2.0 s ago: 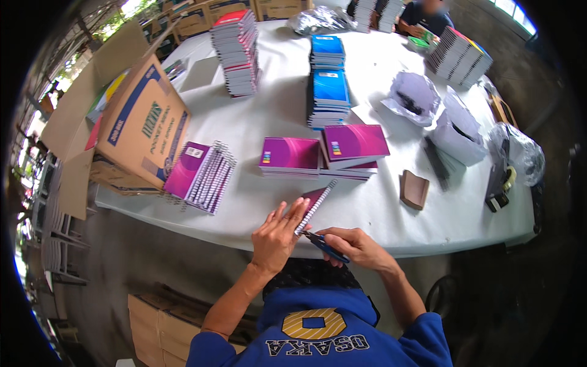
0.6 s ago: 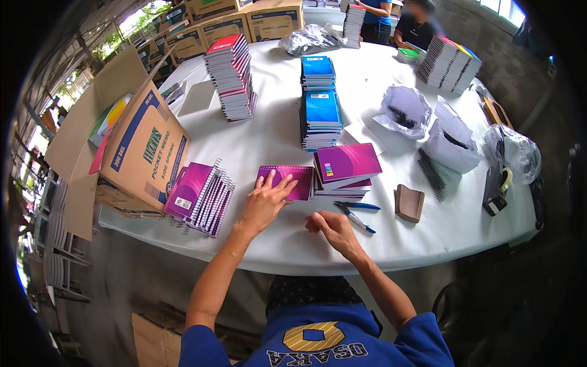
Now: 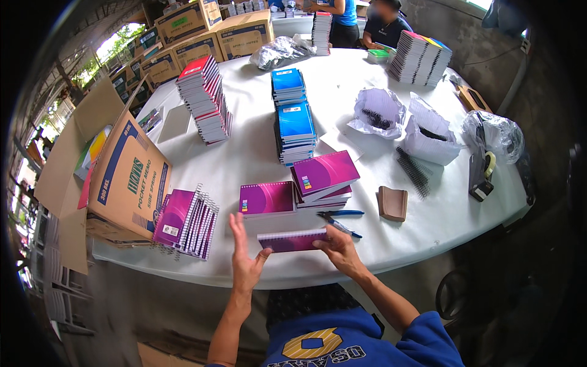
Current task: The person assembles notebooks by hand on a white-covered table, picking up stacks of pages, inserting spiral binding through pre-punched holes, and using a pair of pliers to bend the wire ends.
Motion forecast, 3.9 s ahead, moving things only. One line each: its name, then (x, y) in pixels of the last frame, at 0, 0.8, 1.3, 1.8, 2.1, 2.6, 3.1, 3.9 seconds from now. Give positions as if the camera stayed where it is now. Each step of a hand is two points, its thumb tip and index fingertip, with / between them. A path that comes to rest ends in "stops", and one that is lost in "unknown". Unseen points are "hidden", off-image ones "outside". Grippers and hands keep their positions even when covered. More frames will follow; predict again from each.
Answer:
curved brown pad: (393, 203) (393, 203) (393, 203) (393, 203) (393, 203) (393, 203) (393, 203) (327, 239)
wire spiral coil: hidden hidden (403, 163) (390, 177) (350, 234) (354, 233) (350, 259) (351, 244)
left hand: (275, 249)/(234, 216) (316, 250)/(318, 222) (316, 247)/(313, 219) (316, 244)/(313, 217) (318, 246)/(319, 218) (315, 245)/(321, 219) (318, 262)/(326, 241) (306, 261)/(307, 216)
right hand: (312, 244)/(310, 235) (393, 166)/(393, 164) (401, 164)/(400, 157) (382, 180)/(375, 173) (333, 234)/(328, 229) (332, 244)/(330, 234) (367, 234)/(363, 216) (336, 249)/(322, 238)

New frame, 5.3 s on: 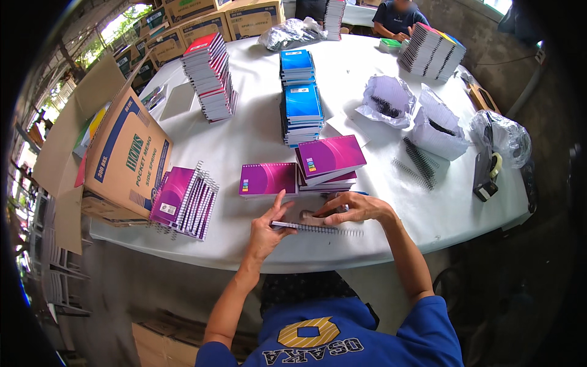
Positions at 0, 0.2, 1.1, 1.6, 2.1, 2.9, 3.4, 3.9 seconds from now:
blue-handled pliers: (338, 199) (338, 199) (338, 199) (338, 199) (345, 204) (308, 252) (304, 246) (336, 210)
curved brown pad: (316, 218) (313, 216) (320, 218) (357, 198) (393, 185) stops
purple notebook: (302, 228) (303, 227) (314, 227) (321, 226) (313, 224) (301, 222) (275, 215) (180, 193)
wire spiral coil: (328, 230) (325, 229) (326, 230) (327, 222) (318, 222) (303, 220) (283, 220) (167, 187)
left hand: (299, 231)/(281, 189) (297, 230)/(282, 191) (295, 226)/(289, 193) (304, 228)/(301, 200) (303, 226)/(302, 210) (302, 238)/(295, 215) (272, 232)/(271, 208) (139, 211)/(152, 175)
right hand: (336, 221)/(320, 214) (328, 219)/(317, 213) (332, 216)/(324, 212) (366, 211)/(363, 199) (348, 206)/(349, 192) (311, 261)/(307, 237) (311, 248)/(306, 240) (218, 212)/(215, 172)

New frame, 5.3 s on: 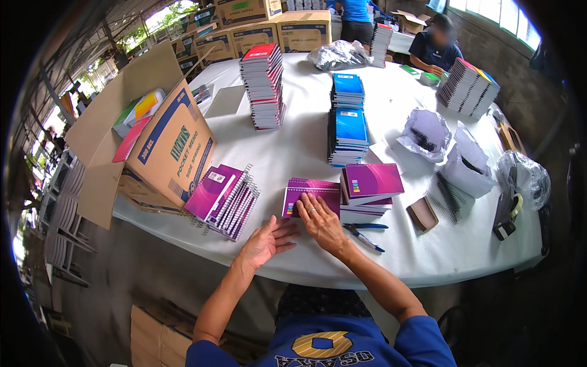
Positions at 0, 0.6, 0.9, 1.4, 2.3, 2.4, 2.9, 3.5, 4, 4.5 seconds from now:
curved brown pad: (423, 215) (423, 215) (423, 215) (423, 215) (423, 215) (423, 215) (423, 215) (369, 246) (360, 248) (350, 243)
purple notebook: (311, 202) (320, 246) (327, 246) (323, 248) (321, 247) (322, 247) (317, 252) (327, 255) (327, 254) (330, 251)
wire spiral coil: hidden hidden hidden (445, 201) (376, 255) (377, 251) (373, 255) (377, 265) (376, 261) (361, 261)
left hand: (274, 216)/(290, 220) (306, 249)/(314, 224) (325, 254)/(310, 212) (349, 257)/(361, 232) (347, 254)/(355, 226) (349, 252)/(359, 227) (345, 269)/(358, 247) (338, 265)/(353, 222) (336, 261)/(350, 216) (332, 256)/(334, 207)
right hand: (310, 220)/(301, 199) (338, 247)/(348, 225) (336, 251)/(340, 246) (435, 200)/(433, 196) (363, 259)/(360, 251) (364, 253)/(364, 243) (395, 241)/(387, 232) (377, 254)/(357, 245) (369, 254)/(349, 241) (359, 252)/(343, 238)

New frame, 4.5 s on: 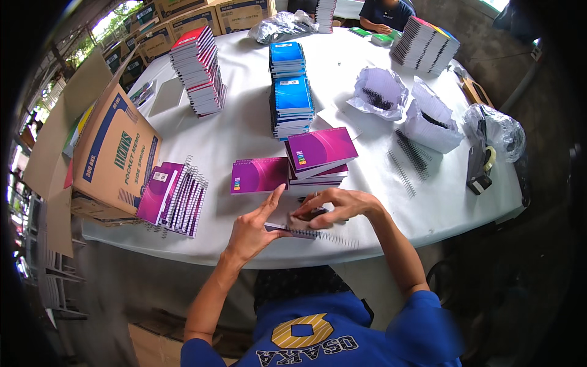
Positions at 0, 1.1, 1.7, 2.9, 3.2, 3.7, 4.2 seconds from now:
blue-handled pliers: (312, 204) (312, 204) (312, 204) (319, 198) (326, 196) stops
curved brown pad: (305, 221) (288, 222) (403, 180) stops
purple notebook: (288, 231) (291, 233) (274, 217) (152, 179) (160, 189) (153, 195) (153, 195)
wire spiral coil: (323, 237) (305, 235) (275, 220) (151, 183) (157, 189) (166, 198) (166, 198)
left hand: (291, 236)/(281, 184) (287, 234)/(261, 189) (279, 240)/(273, 211) (165, 212)/(153, 177) (205, 227)/(189, 175) (271, 201)/(273, 171) (266, 202)/(272, 175)
right hand: (317, 228)/(298, 216) (299, 226)/(287, 215) (342, 209)/(343, 189) (327, 209)/(323, 190) (329, 207)/(327, 189) (315, 220)/(313, 212) (292, 197)/(282, 206)

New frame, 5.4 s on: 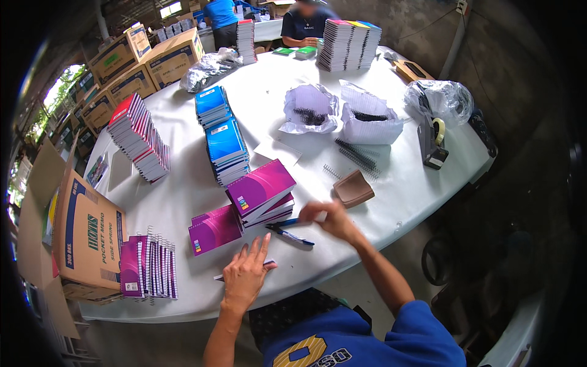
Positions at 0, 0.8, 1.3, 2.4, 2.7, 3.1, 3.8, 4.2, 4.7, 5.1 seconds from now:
curved brown pad: (353, 189) (353, 189) (353, 189) (349, 186) (342, 187) (288, 258) (286, 259) (292, 242) (332, 193) (332, 193)
purple notebook: (246, 271) (246, 266) (246, 266) (253, 269) (251, 271) (254, 266) (256, 267) (267, 264) stops
wire spiral coil: (333, 172) (310, 236) (298, 240) (308, 260) (304, 253) (317, 259) (322, 256) (316, 246) (305, 249) (317, 246)
left hand: (276, 266)/(266, 232) (275, 260)/(265, 234) (274, 261)/(267, 233) (288, 275)/(285, 242) (270, 275)/(266, 238) (276, 274)/(269, 232) (278, 273)/(263, 224) (279, 267)/(268, 226) (276, 265)/(275, 236) (278, 264)/(284, 235)
right hand: (308, 219)/(301, 213) (292, 247)/(287, 238) (284, 251)/(278, 244) (345, 199)/(351, 177) (336, 203)/(337, 188) (294, 264)/(274, 257) (301, 262)/(278, 256) (305, 244)/(286, 238) (297, 266)/(293, 244) (291, 253)/(289, 244)

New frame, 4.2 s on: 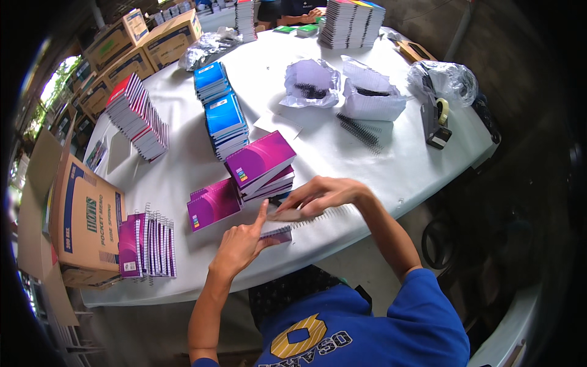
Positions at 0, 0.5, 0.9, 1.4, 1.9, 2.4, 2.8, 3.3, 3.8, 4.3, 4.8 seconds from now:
curved brown pad: (290, 215) (332, 166) (332, 166) (332, 166) (332, 166) (302, 227) (289, 235) (279, 231) (278, 227) (266, 235) (256, 233)
purple notebook: (265, 239) (261, 238) (263, 236) (265, 252) (262, 251) (266, 248) (266, 246) (267, 243) (271, 244) stops
wire spiral coil: (315, 219) (304, 223) (316, 220) (308, 242) (313, 246) (316, 235) (311, 237) (300, 244) (296, 241) (293, 239) (284, 243)
left hand: (278, 243)/(266, 200) (274, 240)/(273, 211) (276, 240)/(283, 210) (276, 258)/(285, 238) (285, 258)/(297, 228) (274, 259)/(269, 219) (275, 255)/(267, 210) (269, 251)/(259, 204) (269, 246)/(234, 206) (266, 244)/(229, 206) (262, 244)/(235, 209)
right hand: (304, 217)/(284, 212) (295, 241)/(291, 218) (290, 228)/(287, 219) (290, 227)/(295, 220) (343, 174)/(337, 157) (324, 232)/(305, 223) (309, 233)/(290, 232) (300, 232)/(285, 227) (292, 228)/(285, 223) (283, 231)/(273, 228) (270, 240)/(266, 230)

